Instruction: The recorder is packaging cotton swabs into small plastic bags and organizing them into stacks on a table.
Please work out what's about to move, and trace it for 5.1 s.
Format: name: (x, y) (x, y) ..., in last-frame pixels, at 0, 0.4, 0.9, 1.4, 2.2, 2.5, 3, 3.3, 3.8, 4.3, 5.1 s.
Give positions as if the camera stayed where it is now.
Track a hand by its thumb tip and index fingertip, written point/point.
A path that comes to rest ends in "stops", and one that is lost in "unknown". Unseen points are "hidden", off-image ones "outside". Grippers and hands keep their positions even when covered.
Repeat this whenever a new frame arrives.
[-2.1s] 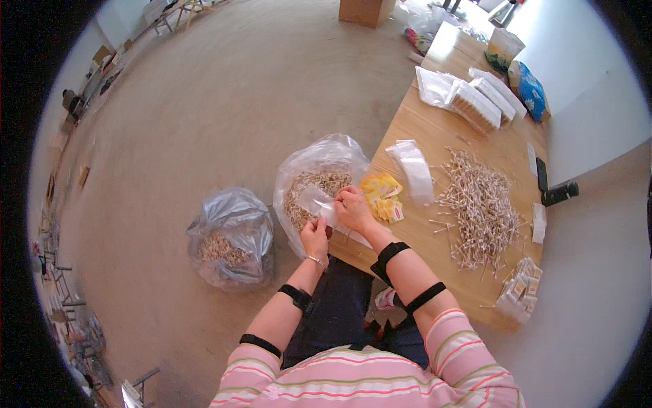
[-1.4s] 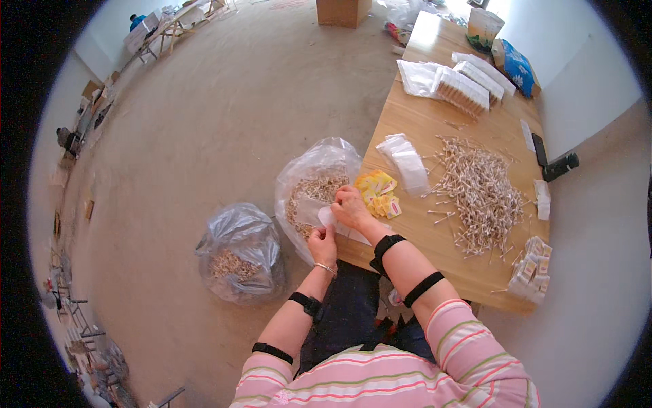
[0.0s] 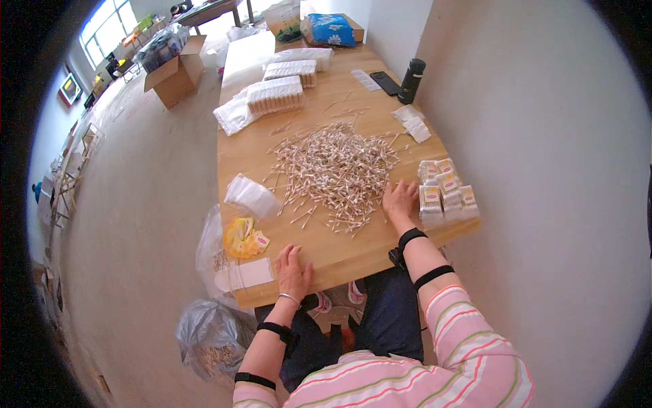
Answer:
left hand: (308, 266)/(300, 248) (310, 264)/(301, 249) (310, 266)/(301, 250) (309, 264)/(301, 248) (314, 261)/(304, 245) (299, 246)/(293, 231) (271, 216)/(264, 197) (285, 218)/(281, 212) (292, 226)/(289, 223) (295, 252)/(294, 250) (307, 251)/(304, 246)
right hand: (390, 185)/(405, 180) (394, 149)/(406, 146) (363, 162)/(369, 157) (352, 202)/(358, 184) (323, 226)/(327, 202) (310, 214)/(304, 197) (303, 212)/(299, 194) (312, 242)/(306, 221) (331, 244)/(326, 230) (319, 241)/(313, 231) (317, 249)/(315, 246)

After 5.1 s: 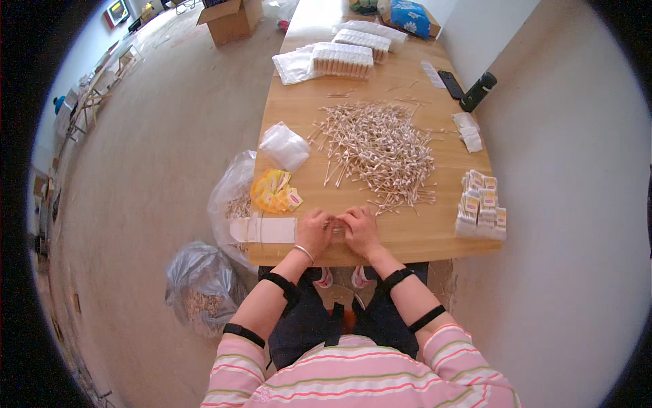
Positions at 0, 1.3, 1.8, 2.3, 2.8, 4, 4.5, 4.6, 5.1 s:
left hand: (332, 223)/(331, 216) (338, 235)/(332, 217) (339, 233)/(333, 218) (340, 233)/(327, 207) (340, 231)/(324, 203) (334, 229)/(327, 206) (310, 217)/(308, 202) (309, 216)/(309, 202) (306, 211)/(306, 197)
right hand: (344, 223)/(342, 219) (376, 209)/(377, 204) (373, 209)/(376, 204) (346, 211)/(347, 208) (348, 205)/(345, 200) (368, 207)/(368, 198) (325, 244)/(336, 210) (324, 241)/(337, 207) (345, 223)/(354, 199)

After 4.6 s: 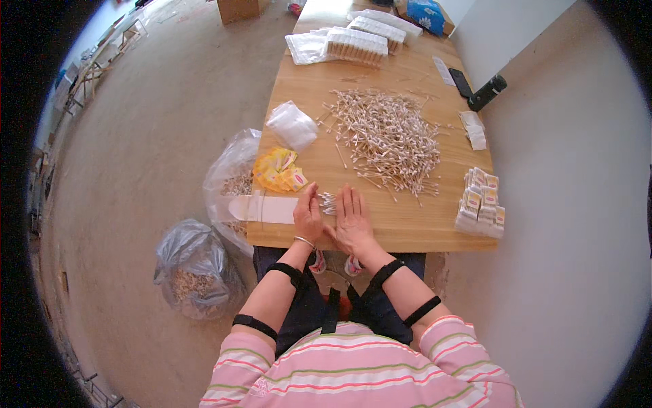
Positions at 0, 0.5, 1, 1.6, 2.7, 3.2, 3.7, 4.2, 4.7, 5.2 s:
left hand: (312, 198)/(313, 184) (309, 192)/(310, 179) (315, 197)/(317, 184) (313, 193)/(317, 181) (312, 198)/(315, 186) (331, 240)/(327, 216) (334, 238)/(327, 211) (333, 234)/(325, 208) (334, 230)/(326, 205) (335, 227)/(327, 205)
right hand: (325, 225)/(341, 191) (348, 208)/(359, 184) (350, 199)/(353, 183) (334, 207)/(333, 190) (320, 232)/(339, 197) (331, 225)/(340, 195) stops

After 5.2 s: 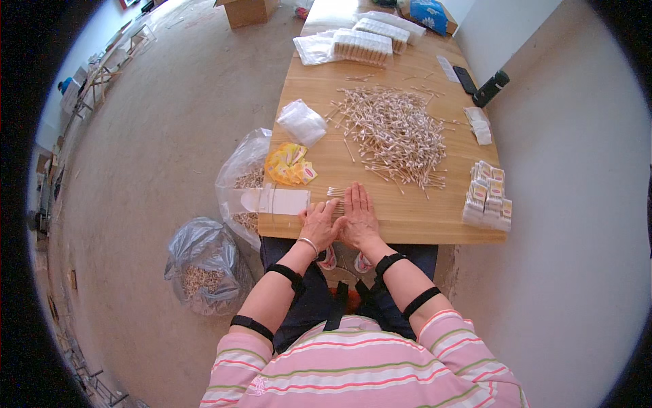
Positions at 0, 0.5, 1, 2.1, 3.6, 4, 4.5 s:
bunch of cotton swabs: (339, 200) (339, 200) (339, 201) (332, 206) (290, 204) (273, 203) (266, 205)
left hand: (344, 220)/(337, 198) (343, 215)/(335, 195) (338, 213)/(333, 192) (323, 196)/(322, 181) (280, 197)/(282, 184) (258, 211)/(261, 187) (260, 220)/(266, 189)
right hand: (340, 219)/(350, 188) (341, 217)/(351, 187) (332, 224)/(349, 189) (325, 223)/(345, 193) (284, 224)/(299, 197) (271, 223)/(288, 192) (262, 223)/(276, 192)

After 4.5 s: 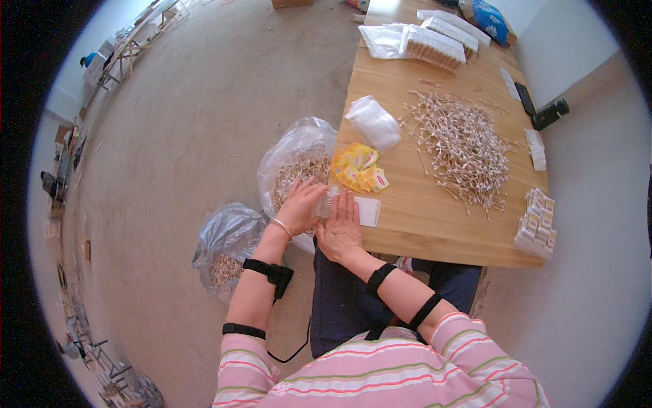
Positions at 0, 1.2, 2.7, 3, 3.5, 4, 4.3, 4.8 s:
small clear plastic bag: (309, 204) (319, 203) (320, 201) (324, 201) (323, 200) (322, 200) (314, 201) (310, 201)
yellow label card: hidden (379, 176) (376, 179) (344, 203) (334, 200) (324, 200) stops
left hand: (316, 221)/(326, 189) (312, 190)/(314, 193) (311, 189)/(311, 191) (315, 188)/(314, 190) (314, 187)/(313, 190) (313, 189)/(312, 190) (307, 190)/(301, 188) (402, 218)/(406, 196)
right hand: (318, 225)/(338, 194) (377, 188)/(388, 172) (372, 183)/(373, 187) (349, 196)/(349, 200) (342, 199)/(343, 203) (339, 196)/(347, 195) (428, 182)/(442, 169) (414, 229)/(422, 211)

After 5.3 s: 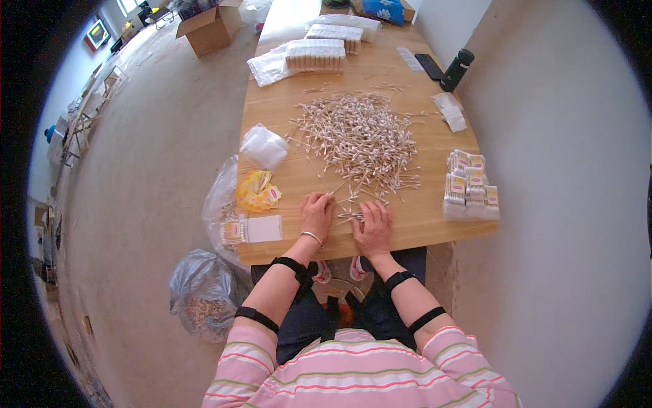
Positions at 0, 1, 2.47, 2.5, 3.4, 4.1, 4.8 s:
bunch of cotton swabs: (349, 214) (331, 222) (337, 215) (337, 214) (330, 217) (334, 217) (328, 217)
left hand: (335, 206)/(331, 197) (323, 226)/(322, 223) (325, 221)/(325, 214) (325, 221)/(324, 214) (325, 225)/(321, 204) (329, 226)/(327, 211) (325, 226)/(313, 200)
right hand: (355, 221)/(364, 204) (362, 209)/(364, 207) (354, 216)/(356, 212) (352, 216)/(354, 211) (342, 197)/(340, 193) (374, 212)/(372, 206) (341, 204)/(337, 198)

